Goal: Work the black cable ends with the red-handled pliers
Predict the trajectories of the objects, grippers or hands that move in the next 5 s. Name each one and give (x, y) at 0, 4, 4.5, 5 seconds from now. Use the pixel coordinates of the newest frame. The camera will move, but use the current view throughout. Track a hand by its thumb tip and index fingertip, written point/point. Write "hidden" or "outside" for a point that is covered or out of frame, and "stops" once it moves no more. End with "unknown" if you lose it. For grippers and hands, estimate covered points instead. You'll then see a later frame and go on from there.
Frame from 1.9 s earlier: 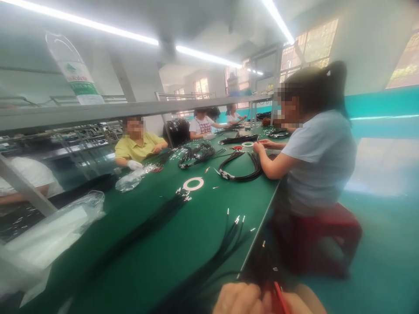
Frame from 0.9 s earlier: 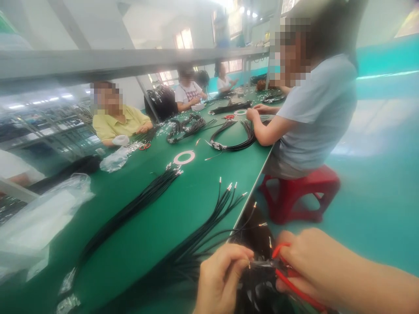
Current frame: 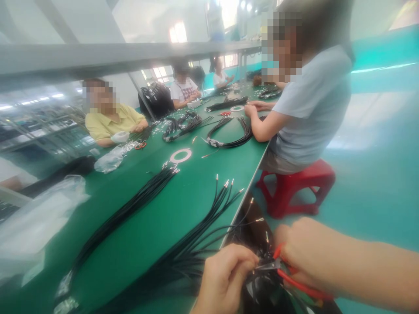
red-handled pliers: (280, 269) (250, 254) (253, 250) (249, 264)
black cable with metal tip: hidden (225, 255) (230, 254) (235, 256)
left hand: (249, 262)/(259, 270) (222, 260)/(228, 252) (227, 265)/(238, 261) (237, 260)/(232, 262)
right hand: (292, 261)/(308, 271) (227, 264)/(245, 280) (229, 264)/(249, 276) (240, 261)/(247, 279)

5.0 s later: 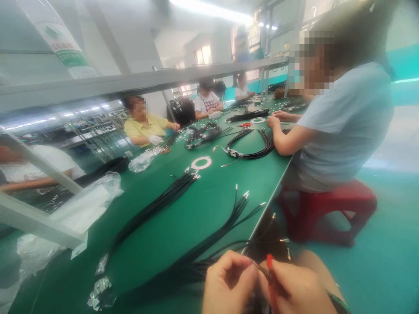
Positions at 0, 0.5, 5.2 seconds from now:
red-handled pliers: (271, 279) hidden (295, 269)
black cable with metal tip: (257, 267) (254, 265) (267, 258)
left hand: (260, 270)/(255, 272) (259, 265)/(255, 262) (274, 259)/(278, 279)

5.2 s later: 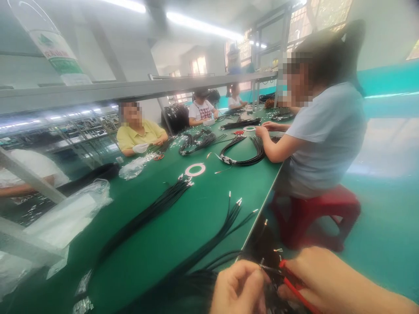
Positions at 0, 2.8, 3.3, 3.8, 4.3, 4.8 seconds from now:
red-handled pliers: (287, 277) hidden hidden hidden (292, 274) (292, 286)
black cable with metal tip: (259, 267) hidden (259, 263) (262, 267) (256, 273) (261, 277)

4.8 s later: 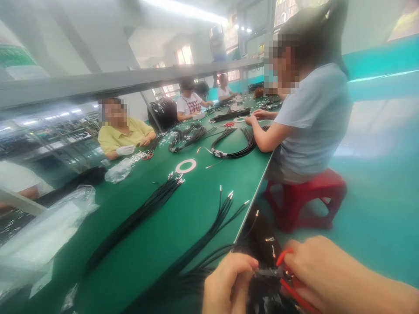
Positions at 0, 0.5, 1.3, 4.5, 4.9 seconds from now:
red-handled pliers: (284, 275) (285, 276) (285, 283) (263, 244) (273, 262)
black cable with metal tip: (251, 272) (255, 275) (260, 276) hidden hidden
left hand: (248, 270)/(258, 277) (252, 272)/(262, 279) (252, 267)/(261, 280) (242, 259)/(243, 253) (243, 244)/(247, 253)
right hand: (293, 275)/(307, 287) (287, 272)/(319, 293) (296, 278)/(318, 295) (236, 245)/(252, 274) (256, 277)/(275, 295)

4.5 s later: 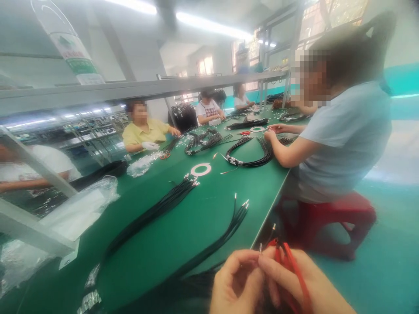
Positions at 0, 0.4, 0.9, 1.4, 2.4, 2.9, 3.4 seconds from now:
red-handled pliers: (285, 256) (294, 278) (298, 285) (296, 284) (294, 276) (278, 260) hidden
black cable with metal tip: (260, 256) (260, 253) (266, 253) (268, 258) (258, 257) (251, 255) (245, 261)
left hand: (266, 266)/(263, 262) (268, 252)/(267, 263) (273, 257)/(273, 271) (267, 261)/(274, 271) (259, 256)/(263, 272) (251, 258)/(252, 260) (246, 258)/(243, 262)
right hand: (258, 252)/(272, 285) (276, 290)/(295, 313) (281, 294)/outside (282, 289)/(293, 311) (291, 279)/(306, 296) (248, 266)/(265, 299) unknown

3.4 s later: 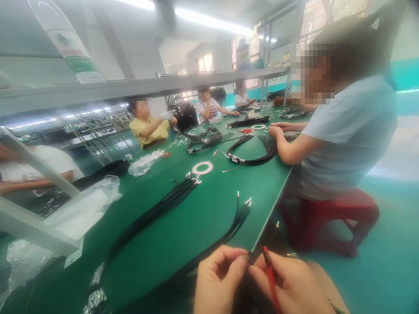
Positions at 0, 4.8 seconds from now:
black cable with metal tip: (249, 258) (266, 279)
left hand: (251, 255)/(247, 260) (262, 274)/(270, 287)

